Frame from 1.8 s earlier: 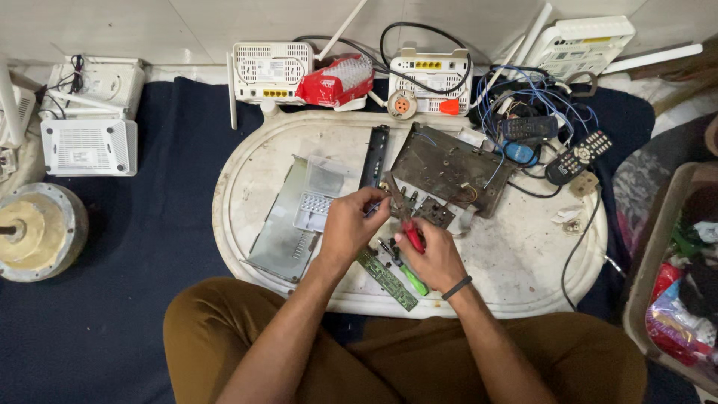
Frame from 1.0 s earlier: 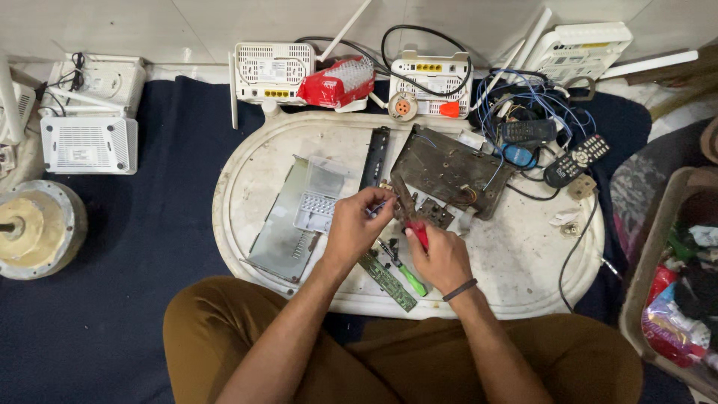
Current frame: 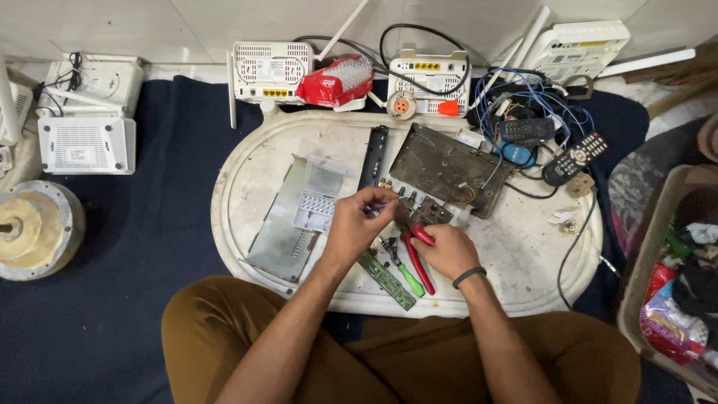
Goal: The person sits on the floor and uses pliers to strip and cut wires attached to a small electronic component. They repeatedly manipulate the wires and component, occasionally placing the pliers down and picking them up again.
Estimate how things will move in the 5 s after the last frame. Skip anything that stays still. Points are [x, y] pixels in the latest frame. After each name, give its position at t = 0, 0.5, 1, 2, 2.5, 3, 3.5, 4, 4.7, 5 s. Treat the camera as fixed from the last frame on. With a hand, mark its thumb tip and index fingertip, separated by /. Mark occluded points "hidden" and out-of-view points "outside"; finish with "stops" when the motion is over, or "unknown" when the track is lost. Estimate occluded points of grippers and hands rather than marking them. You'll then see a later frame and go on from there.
short thin blue wire: [394, 201] [408, 213] [409, 218] [406, 220] [405, 218] [404, 222] [386, 228] [386, 223] [386, 217] [395, 215]
left hand: [395, 204]/[394, 197] [400, 218]/[400, 209] [407, 221]/[406, 218] [403, 216]/[403, 212] [400, 217]/[399, 216] [401, 221]/[400, 221] [393, 211]/[383, 209] [343, 173]/[334, 176] [387, 193]/[382, 192] [393, 195]/[393, 200]
right hand: [411, 240]/[421, 244] [415, 218]/[418, 208] [419, 218]/[411, 223] [413, 223]/[410, 221] [412, 219]/[417, 214] [409, 227]/[410, 223] [385, 243]/[389, 245] [349, 316]/[357, 319] [388, 232]/[394, 220] [403, 222]/[400, 219]

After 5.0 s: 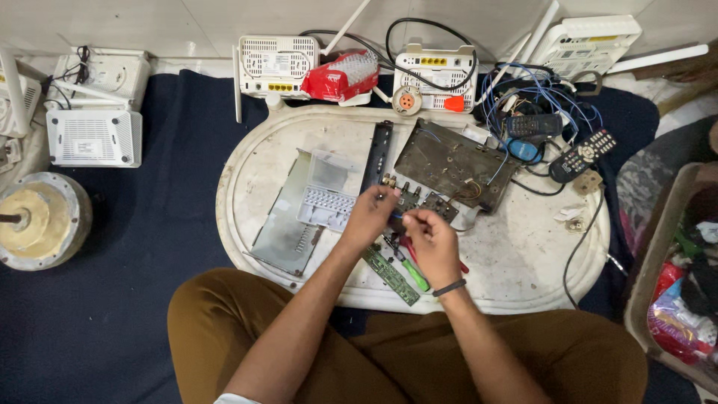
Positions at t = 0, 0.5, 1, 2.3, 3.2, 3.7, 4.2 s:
red-handled pliers: [411, 240] [411, 240] [411, 240] [411, 240] [410, 235] [413, 221] [404, 212]
short thin blue wire: [399, 213] [417, 209] [418, 212] [413, 201] [391, 196] [382, 189] [377, 186]
left hand: [398, 193]/[398, 198] [406, 202]/[407, 216] [412, 213]/[417, 224] [383, 185]/[353, 155] [391, 198]/[393, 195] [381, 187]/[381, 185] [376, 183]/[375, 178]
right hand: [407, 221]/[404, 217] [438, 205]/[428, 204] [430, 211]/[430, 208] [424, 213]/[425, 204] [409, 266]/[422, 243] [414, 239]/[421, 232] [411, 244]/[406, 225]

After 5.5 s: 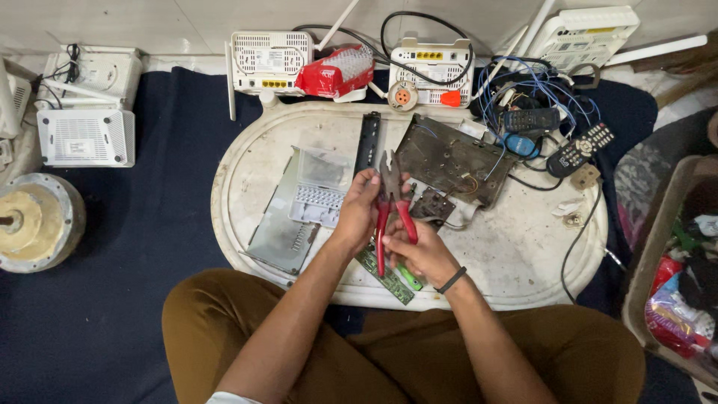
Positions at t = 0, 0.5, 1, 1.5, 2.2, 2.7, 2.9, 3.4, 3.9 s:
red-handled pliers: [393, 204] [396, 206] [401, 201] stops
right hand: [391, 238]/[392, 234] [398, 238]/[387, 218] [408, 234]/[401, 205] [409, 235]/[402, 203] [410, 236]/[401, 205] [413, 231]/[405, 201] [412, 231]/[408, 201] [414, 228]/[412, 206] [413, 227]/[429, 199]

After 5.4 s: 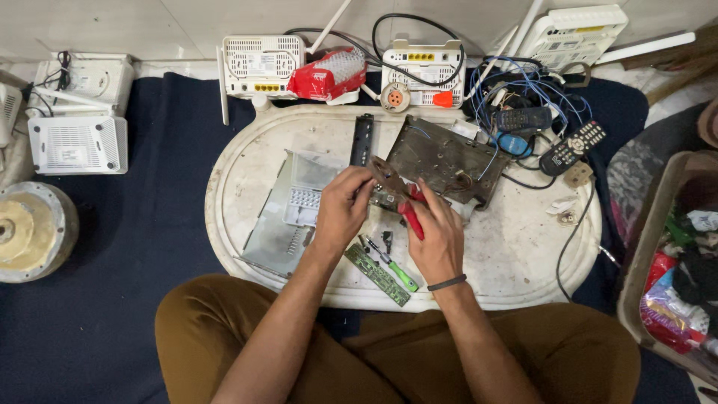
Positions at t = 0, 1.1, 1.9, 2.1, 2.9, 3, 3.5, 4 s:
red-handled pliers: [406, 200] [408, 207] [415, 207] [423, 196] [405, 205] [401, 206] stops
right hand: [408, 217]/[409, 200] [407, 219]/[418, 211] [408, 214]/[413, 209] [413, 210]/[414, 208] [400, 221]/[404, 214] [398, 222]/[401, 215] [396, 224]/[401, 222] [400, 224]/[407, 196]

